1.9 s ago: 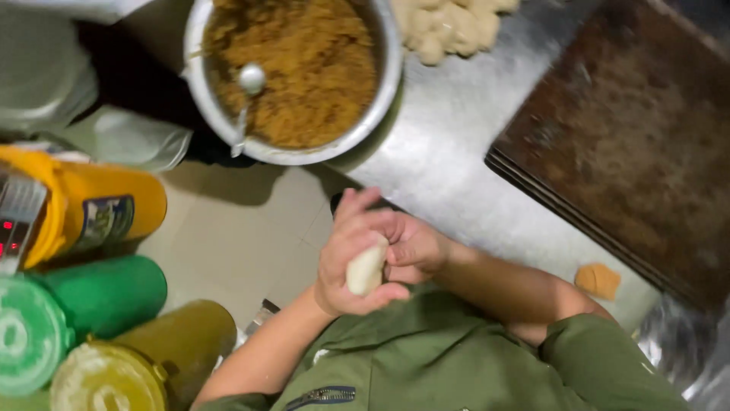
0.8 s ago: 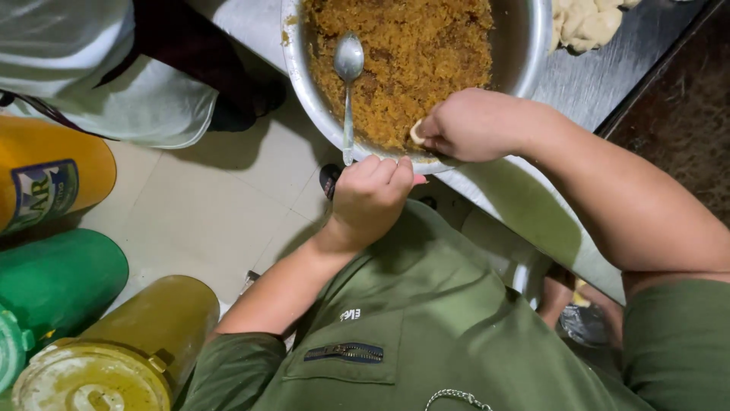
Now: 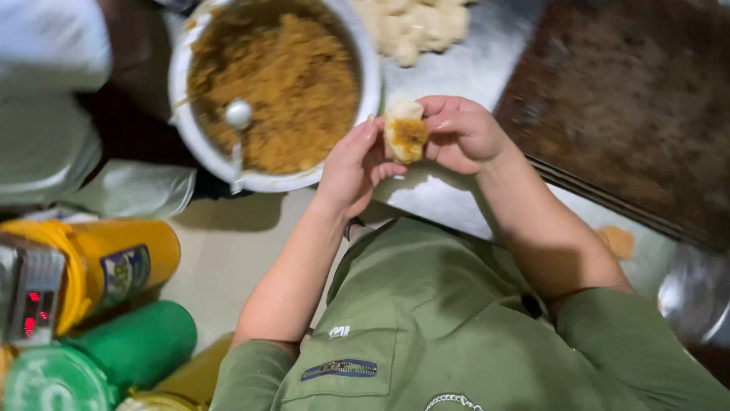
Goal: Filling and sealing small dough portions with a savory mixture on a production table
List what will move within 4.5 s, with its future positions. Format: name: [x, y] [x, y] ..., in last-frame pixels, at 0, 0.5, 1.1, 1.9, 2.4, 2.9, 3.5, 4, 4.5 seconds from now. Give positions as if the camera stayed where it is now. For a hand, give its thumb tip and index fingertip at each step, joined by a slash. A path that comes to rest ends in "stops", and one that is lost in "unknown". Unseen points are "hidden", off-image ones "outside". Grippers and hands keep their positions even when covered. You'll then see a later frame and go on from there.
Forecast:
pale dough portion: [405, 131] [486, 187] [488, 203] [492, 205] [514, 199] [538, 116] [535, 109] stops
pale dough portion: hidden hidden hidden hidden hidden hidden [563, 23] [439, 164] [390, 234]
left hand: [375, 128]/[393, 119] [486, 176]/[480, 177] [490, 216]/[497, 187] [491, 208]/[492, 202] [522, 190]/[517, 185] [557, 148]/[552, 113] [558, 28]/[548, 26] [440, 151]/[441, 150] [422, 249]/[380, 195]
right hand: [426, 128]/[405, 115] [500, 187]/[501, 172] [497, 209]/[503, 193] [497, 215]/[503, 211] [656, 149]/[664, 126] [607, 216]/[606, 200] [569, 219]/[584, 199] [444, 182]/[446, 171] [392, 221]/[387, 217]

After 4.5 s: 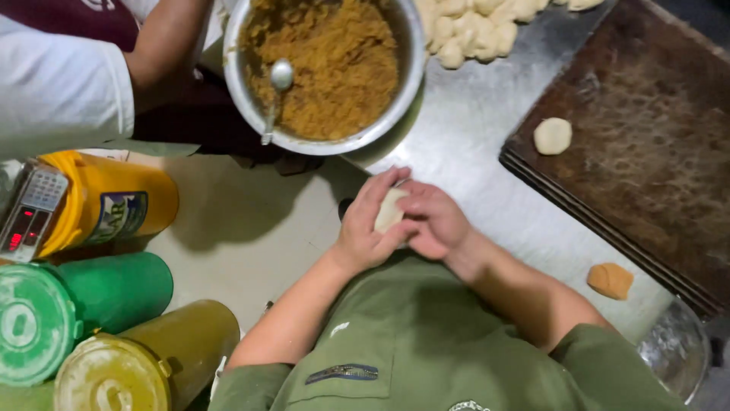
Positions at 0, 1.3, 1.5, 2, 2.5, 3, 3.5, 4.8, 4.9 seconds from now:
pale dough portion: [390, 210] [349, 83] [382, 84] [461, 153] [449, 188] [443, 192] [454, 184] [609, 70] [580, 84]
left hand: [417, 228]/[390, 168] [309, 125]/[249, 73] [347, 75]/[358, 61] [462, 155]/[456, 146] [450, 209]/[455, 174] [440, 194]/[445, 192] [446, 192]/[452, 177] [468, 176]/[472, 163] [499, 148]/[496, 140]
right hand: [394, 201]/[390, 197] [338, 84]/[330, 70] [388, 82]/[378, 66] [473, 150]/[473, 137] [449, 198]/[461, 172] [445, 196]/[449, 198] [464, 204]/[474, 190] [597, 96]/[600, 101] [560, 122]/[561, 122]

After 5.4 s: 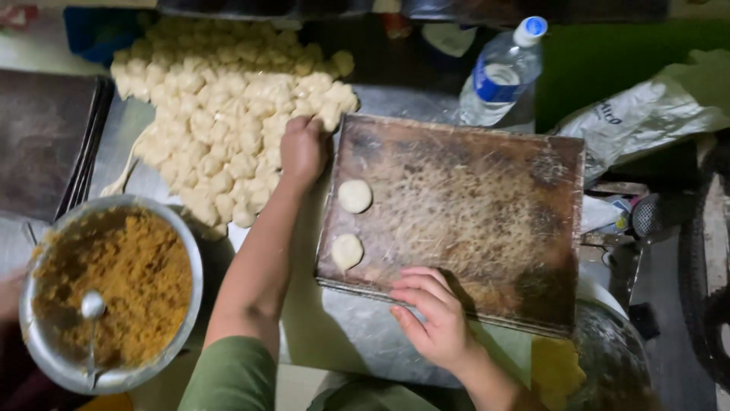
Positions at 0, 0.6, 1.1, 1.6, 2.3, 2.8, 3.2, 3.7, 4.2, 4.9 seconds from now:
pale dough portion: hidden [304, 294] [223, 381] [173, 316] [154, 281] [233, 255] [265, 284] [302, 291] [336, 298] [323, 309]
left hand: [325, 131]/[320, 130] [272, 322]/[270, 314] outside [101, 407]/[108, 407] outside/[20, 400] [159, 304]/[165, 287] [232, 317]/[223, 298] [298, 335]/[296, 327] [296, 327]/[298, 320] [252, 269]/[241, 257]
right hand: [393, 307]/[391, 296] [275, 327]/[268, 312] outside/[158, 410] [97, 375]/[113, 364] [54, 351]/[56, 336] [190, 295]/[191, 279] [255, 332]/[226, 308] [303, 328]/[313, 323] [307, 322]/[315, 319] [294, 332]/[301, 323]

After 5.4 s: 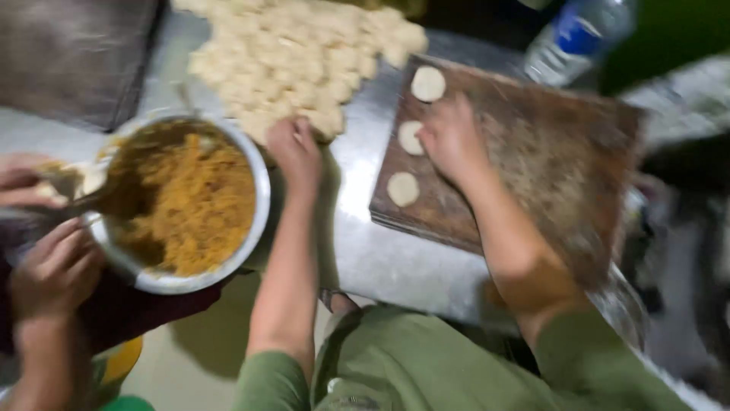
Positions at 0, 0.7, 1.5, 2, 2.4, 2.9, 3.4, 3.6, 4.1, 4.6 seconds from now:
pale dough portion: hidden [287, 234] [245, 263] [257, 235] [239, 289] [243, 273] [236, 243] [222, 259] [229, 231] [310, 218]
left hand: [301, 125]/[303, 124] [269, 242]/[263, 235] [164, 297]/[181, 293] [189, 267]/[220, 266] [192, 304]/[203, 306] [173, 341]/[146, 300] [173, 293]/[189, 305] [177, 292]/[193, 305] [184, 299]/[191, 297] [277, 239]/[277, 231]
right hand: [420, 120]/[426, 98] [296, 252]/[269, 202] [206, 288]/[201, 277] [218, 233]/[235, 266] [229, 311]/[228, 305] [206, 276]/[202, 267] [189, 265]/[201, 258] [163, 283]/[182, 278] [204, 259]/[192, 246] [304, 228]/[304, 212]

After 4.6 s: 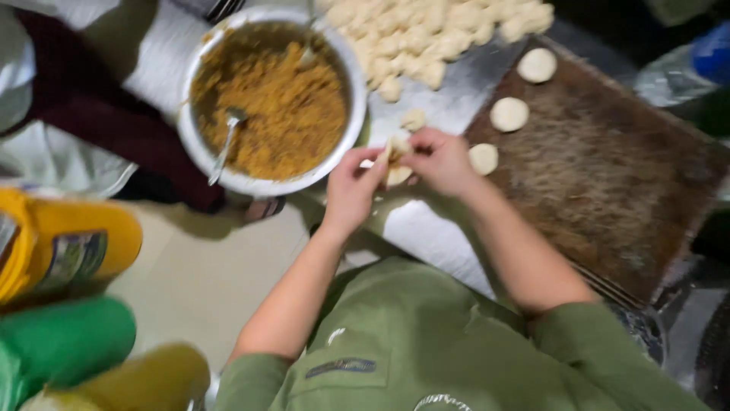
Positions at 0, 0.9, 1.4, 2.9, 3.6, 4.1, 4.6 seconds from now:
pale dough portion: [396, 161] [417, 228] [420, 220] [579, 85] stops
pale dough portion: [413, 119] [413, 119] [413, 119] [407, 177] [333, 186] [275, 170] [294, 174]
left hand: [383, 161]/[381, 155] [407, 228]/[403, 222] [409, 220]/[409, 216] [397, 167]/[399, 167] [286, 257]/[274, 213] [261, 201]/[262, 201] [255, 202]/[258, 215]
right hand: [399, 164]/[402, 149] [409, 231]/[415, 229] [412, 222]/[417, 220] [414, 178]/[417, 162] [318, 185]/[318, 181] [246, 179]/[264, 179] [278, 191]/[272, 178]

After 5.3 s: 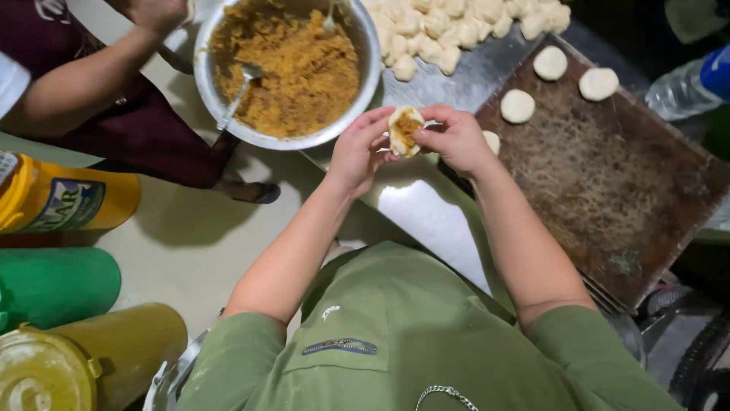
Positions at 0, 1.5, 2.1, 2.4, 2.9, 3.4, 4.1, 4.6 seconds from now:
pale dough portion: [598, 83] [598, 83] [598, 83] [598, 83] [575, 84] stops
pale dough portion: [405, 130] [433, 207] [447, 196] [550, 131] [542, 132] stops
left hand: [390, 118]/[394, 111] [434, 208]/[436, 202] [407, 191]/[406, 184] [411, 187]/[408, 183] [416, 182]/[414, 184] [429, 159]/[425, 155] [500, 0]/outside [536, 134]/[523, 138]
right hand: [413, 131]/[414, 115] [433, 207]/[438, 203] [460, 191]/[465, 184] [534, 149]/[546, 151] [587, 78]/[595, 71] [560, 94]/[586, 66] [570, 256]/[589, 238] [534, 192]/[549, 167]

